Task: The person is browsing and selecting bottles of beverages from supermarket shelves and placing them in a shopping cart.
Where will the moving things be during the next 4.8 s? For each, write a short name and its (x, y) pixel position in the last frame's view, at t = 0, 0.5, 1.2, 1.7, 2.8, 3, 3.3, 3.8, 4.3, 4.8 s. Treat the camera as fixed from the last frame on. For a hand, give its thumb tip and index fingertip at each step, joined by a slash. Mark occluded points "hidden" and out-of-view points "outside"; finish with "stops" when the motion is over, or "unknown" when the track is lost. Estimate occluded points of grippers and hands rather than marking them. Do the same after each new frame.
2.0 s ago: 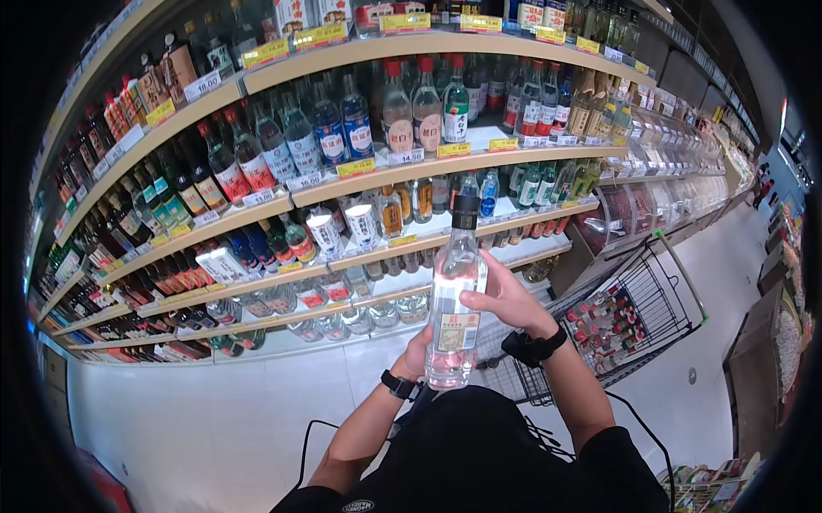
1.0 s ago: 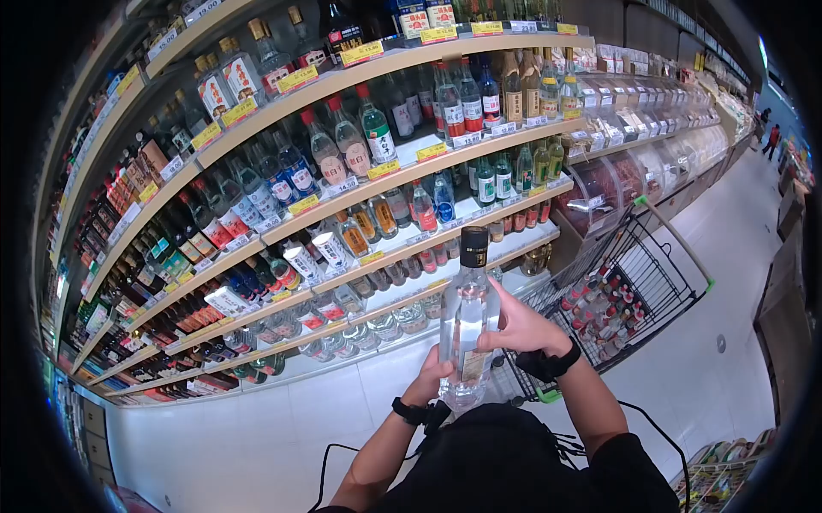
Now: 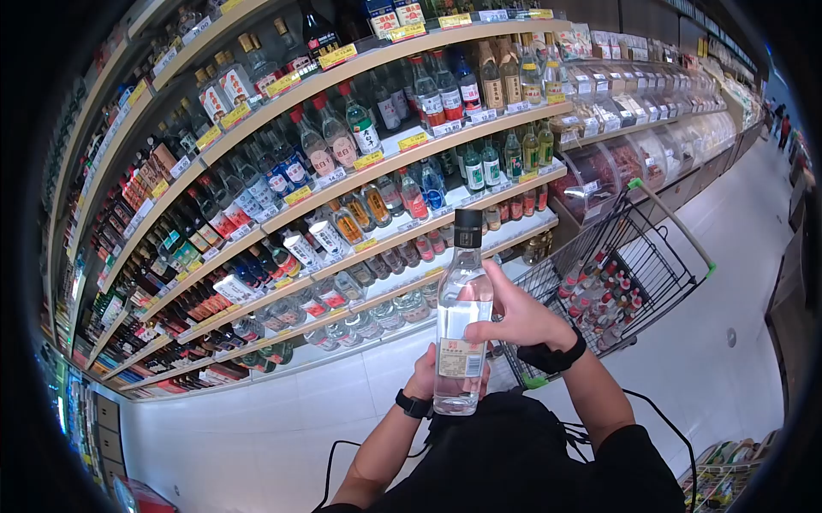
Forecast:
clear liquor bottle with black cap: (462, 318) (471, 313) (453, 309) (450, 308) (451, 317) (448, 317) (443, 319) (437, 326) (450, 311) (432, 305)
left hand: (425, 340)/(487, 348) (434, 331)/(492, 343) (415, 323)/(481, 335) (427, 340)/(463, 331) (419, 351)/(469, 327) (410, 346)/(475, 351) (408, 345)/(473, 357) (400, 352)/(469, 345) (453, 359)/(444, 315) (455, 333)/(413, 304)
right hand: (467, 335)/(465, 271) (475, 319)/(474, 262) (452, 301)/(454, 255) (450, 298)/(448, 248) (445, 325)/(436, 254) (439, 322)/(434, 255) (437, 328)/(432, 257) (431, 339)/(420, 265) (433, 308)/(427, 280) (433, 315)/(423, 278)

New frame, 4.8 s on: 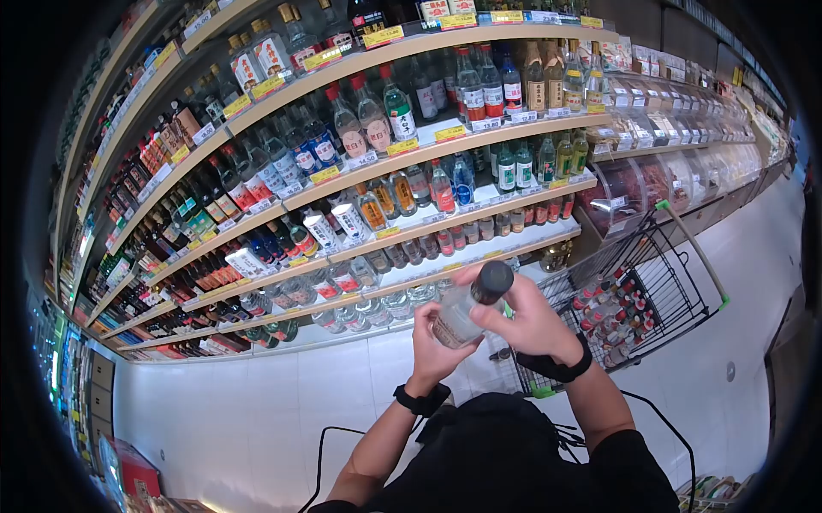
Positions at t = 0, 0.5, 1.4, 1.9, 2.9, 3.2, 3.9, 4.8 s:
clear liquor bottle with black cap: (465, 309) (450, 310) (355, 320) (348, 310) (373, 279) (372, 274) stops
left hand: (481, 338)/(441, 304) (458, 352)/(422, 325) (335, 354)/(328, 319) (328, 341)/(326, 310) (363, 298)/(354, 291) (370, 283)/(366, 272) (353, 312)/(350, 305) (345, 335)/(345, 333)
right hand: (471, 322)/(464, 282) (442, 291)/(446, 279) (352, 297)/(356, 291) (350, 276)/(350, 288) (366, 271)/(370, 263) (365, 275)/(370, 260) (368, 272)/(368, 259) (371, 264)/(379, 255)

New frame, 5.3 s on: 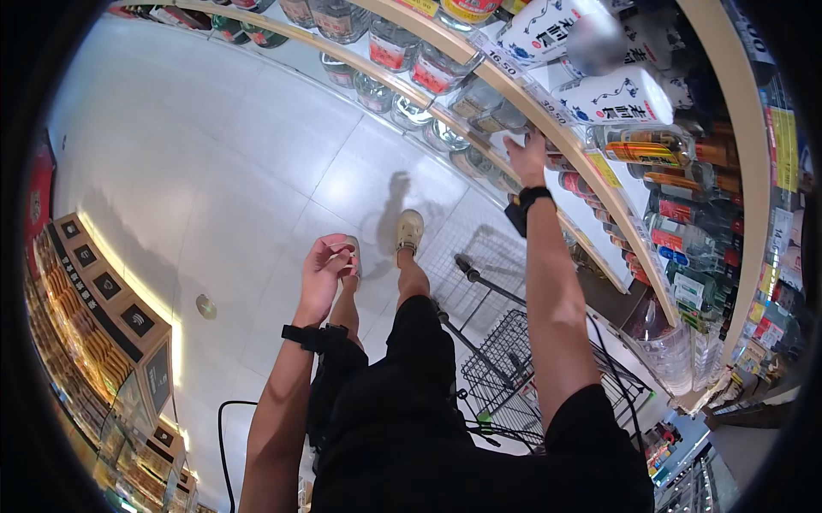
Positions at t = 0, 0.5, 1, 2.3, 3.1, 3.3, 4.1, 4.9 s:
left hand: (345, 251)/(346, 238) (285, 286)/(292, 275) (276, 337)/(275, 328) (485, 464)/(484, 459) (553, 445)/(555, 442) (556, 433)/(557, 428) (558, 433)/(566, 423) (542, 457)/(552, 452)
right hand: (504, 137)/(526, 118) (508, 292)/(513, 272) (510, 370)/(515, 357) (507, 443)/(508, 437) (503, 459)/(503, 454) (505, 459)/(506, 454) (545, 442)/(547, 438) (560, 394)/(564, 391)

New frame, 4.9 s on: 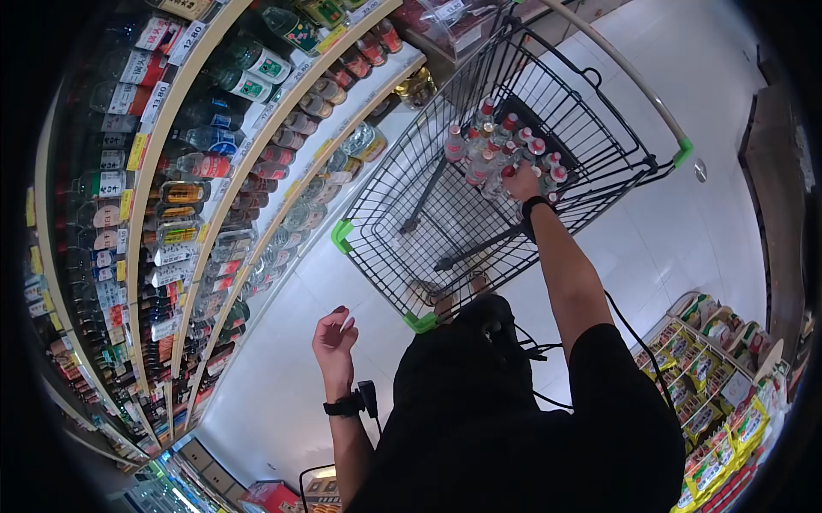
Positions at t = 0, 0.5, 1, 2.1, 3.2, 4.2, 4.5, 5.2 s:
red-capped liquor bottle with red floral label: (497, 183) (495, 180) (496, 195) (376, 225) (332, 376) (464, 277) (498, 254) (485, 230)
left hand: (353, 329)/(344, 317) (361, 330)/(357, 320) (355, 326)/(352, 322) (420, 317)/(355, 250) (317, 445)/(313, 417) (438, 403)/(423, 367) (484, 387)/(469, 357) (560, 326)/(465, 291)
right hand: (504, 179)/(517, 165) (504, 177)/(503, 168) (493, 203)/(494, 191) (288, 194)/(316, 145) (291, 437)/(276, 389) (492, 297)/(386, 303) (590, 255)/(444, 245) (553, 298)/(492, 186)

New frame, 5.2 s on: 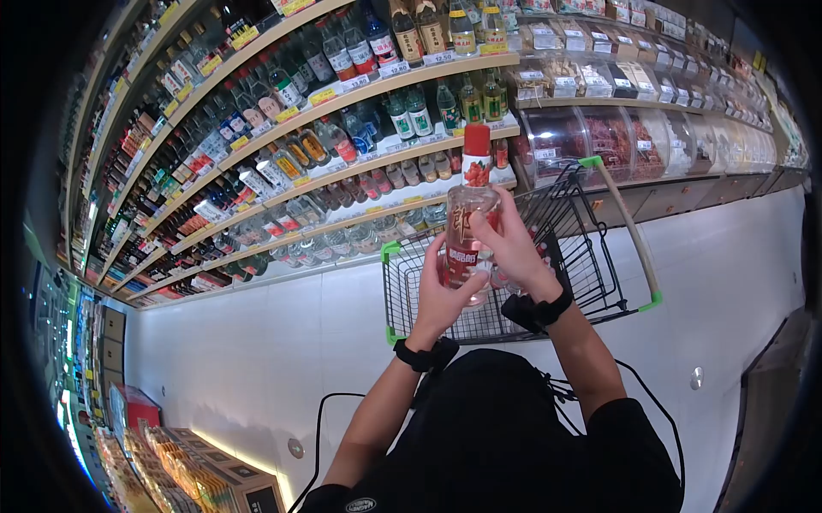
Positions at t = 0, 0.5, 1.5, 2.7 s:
red-capped liquor bottle with red floral label: (473, 224) (471, 235) (468, 230) (467, 245)
left hand: (482, 274)/(451, 234) (418, 252)/(485, 258) (419, 236)/(488, 256) (433, 250)/(493, 269)
right hand: (477, 211)/(478, 188) (485, 184)/(466, 168) (470, 198)/(455, 171) (470, 212)/(458, 184)

